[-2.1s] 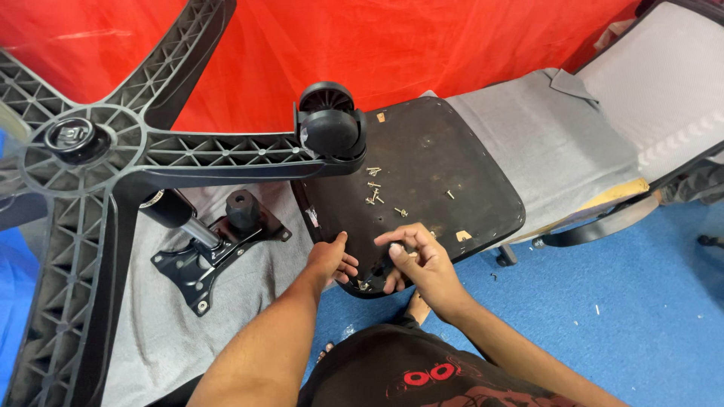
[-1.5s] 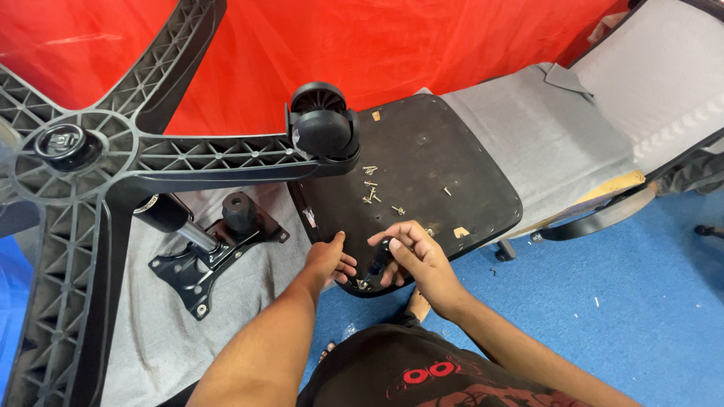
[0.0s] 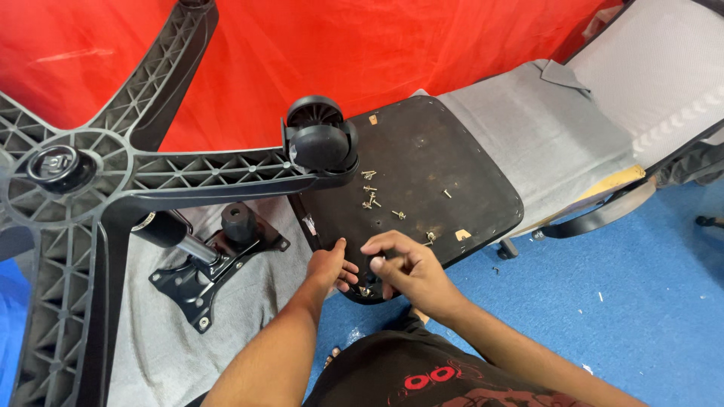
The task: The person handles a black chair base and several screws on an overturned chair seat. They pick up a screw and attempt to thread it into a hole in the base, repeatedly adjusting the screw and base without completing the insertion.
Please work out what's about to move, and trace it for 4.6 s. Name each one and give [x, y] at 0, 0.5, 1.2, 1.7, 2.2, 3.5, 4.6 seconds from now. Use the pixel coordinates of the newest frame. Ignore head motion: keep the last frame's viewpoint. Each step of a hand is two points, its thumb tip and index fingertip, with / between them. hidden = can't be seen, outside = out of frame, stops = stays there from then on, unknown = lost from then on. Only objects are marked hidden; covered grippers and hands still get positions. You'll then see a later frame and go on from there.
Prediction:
black-handled screwdriver: [373, 271] [374, 269] [376, 270] [391, 263] [400, 274] [386, 267] [371, 265]
small metal screw: [364, 292] [364, 292] [364, 292] [382, 294] hidden [381, 292] hidden
left hand: [341, 238]/[354, 271] [340, 238]/[352, 271] [345, 245]/[354, 278] [365, 305]/[368, 291] [375, 301]/[371, 298] [371, 304]/[369, 293] [372, 303]/[365, 295]
right hand: [375, 262]/[366, 255] [377, 252]/[370, 246] [382, 261]/[376, 255] [395, 255]/[381, 251] [402, 267]/[388, 268] [387, 252]/[387, 238] [373, 248]/[369, 239]

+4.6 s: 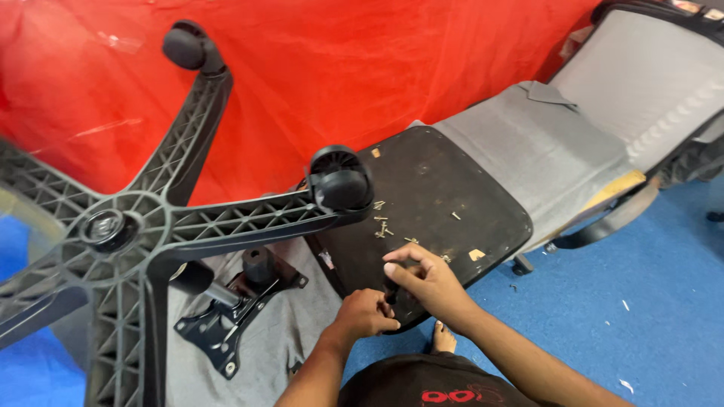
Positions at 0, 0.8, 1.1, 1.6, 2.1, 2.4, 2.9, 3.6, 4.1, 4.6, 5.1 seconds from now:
black-handled screwdriver: [391, 288] [392, 296] [392, 302] [393, 304] [395, 302] [400, 304] [403, 300] [402, 296] [402, 294] [404, 290] [402, 300]
small metal screw: hidden [389, 323] [393, 321] [391, 320] [395, 317] [396, 316] [397, 316] stops
left hand: [396, 326]/[387, 319] [393, 329]/[385, 324] [394, 329]/[383, 322] [386, 311]/[385, 322] stops
right hand: [391, 271]/[387, 263] [394, 279]/[380, 277] [386, 288]/[381, 285] [394, 293]/[383, 287] [396, 297]/[395, 282] [394, 320]/[398, 289] [400, 319]/[402, 287] [406, 298]/[403, 284] [407, 293]/[398, 277] [404, 292]/[400, 274] [395, 286]/[401, 285]

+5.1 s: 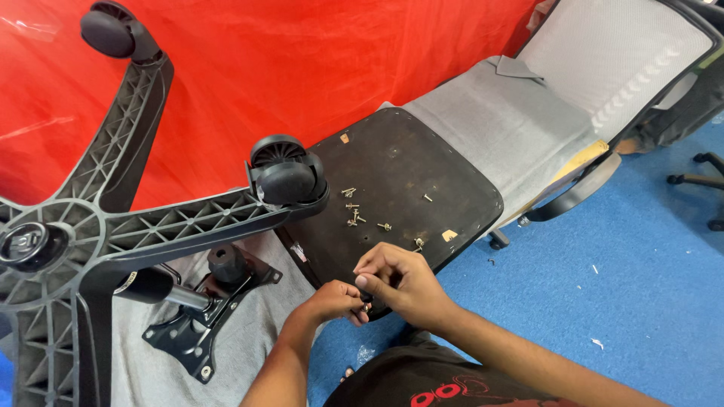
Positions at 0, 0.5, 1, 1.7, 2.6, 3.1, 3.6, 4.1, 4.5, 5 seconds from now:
black-handled screwdriver: [366, 294] [366, 292] [372, 281] [374, 281] [370, 282] [368, 279] [361, 286] [365, 278] [360, 288] [362, 281]
right hand: [359, 280]/[366, 279] [362, 278]/[365, 274] [382, 256]/[367, 265] [384, 255]/[374, 265] [373, 266]/[366, 261] [382, 252]/[364, 264] [360, 259]/[356, 263] [380, 250]/[355, 275] [358, 265]/[358, 273] [367, 253]/[351, 278]

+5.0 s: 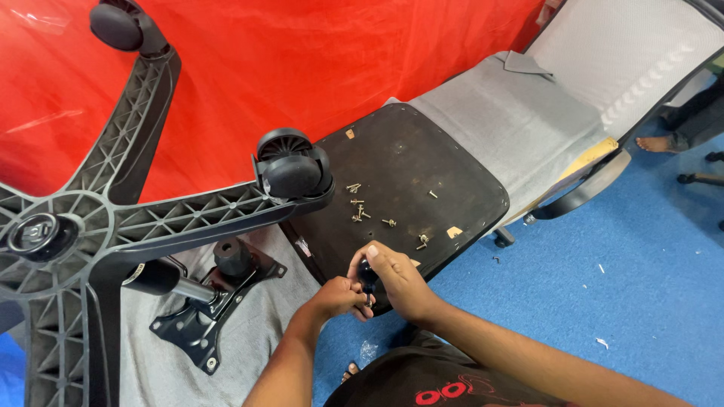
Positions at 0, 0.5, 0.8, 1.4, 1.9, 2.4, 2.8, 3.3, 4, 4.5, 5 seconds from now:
right hand: [373, 248]/[357, 273] [358, 257]/[360, 262] [357, 255]/[348, 272] [350, 262]/[348, 265] [371, 252]/[357, 261] [365, 251]/[348, 265] [353, 262]/[352, 268] [367, 253]/[344, 276] [369, 251]/[346, 270] [360, 252]/[345, 269] [355, 258]/[348, 270]

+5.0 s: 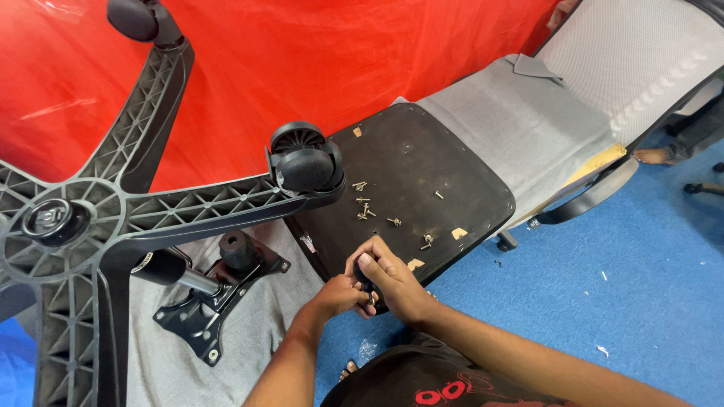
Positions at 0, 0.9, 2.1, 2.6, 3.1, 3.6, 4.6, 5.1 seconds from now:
right hand: [365, 255]/[356, 267] [379, 250]/[355, 271] [372, 252]/[354, 266] [371, 254]/[363, 262] [377, 257]/[362, 263] [373, 248]/[353, 265] [358, 261]/[354, 266] [363, 261]/[356, 270]

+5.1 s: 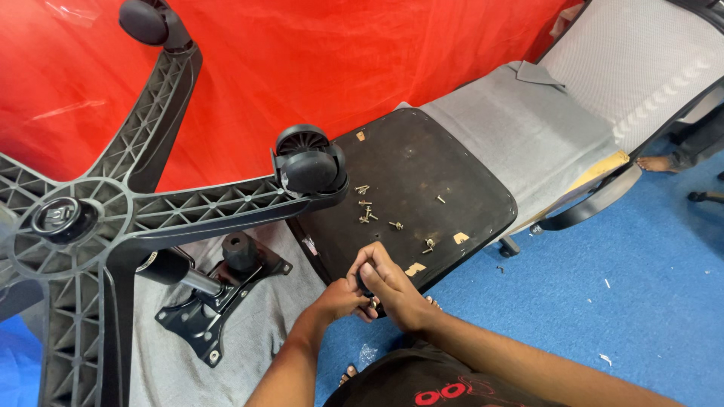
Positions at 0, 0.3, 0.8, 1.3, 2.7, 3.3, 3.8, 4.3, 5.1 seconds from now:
left hand: [370, 295]/[373, 287] [373, 299]/[375, 294] [372, 298]/[375, 291] [377, 314]/[375, 309] [375, 297]/[379, 299] [379, 288]/[378, 302] [367, 300]/[368, 258] [378, 281]/[378, 297] [379, 285]/[379, 300]

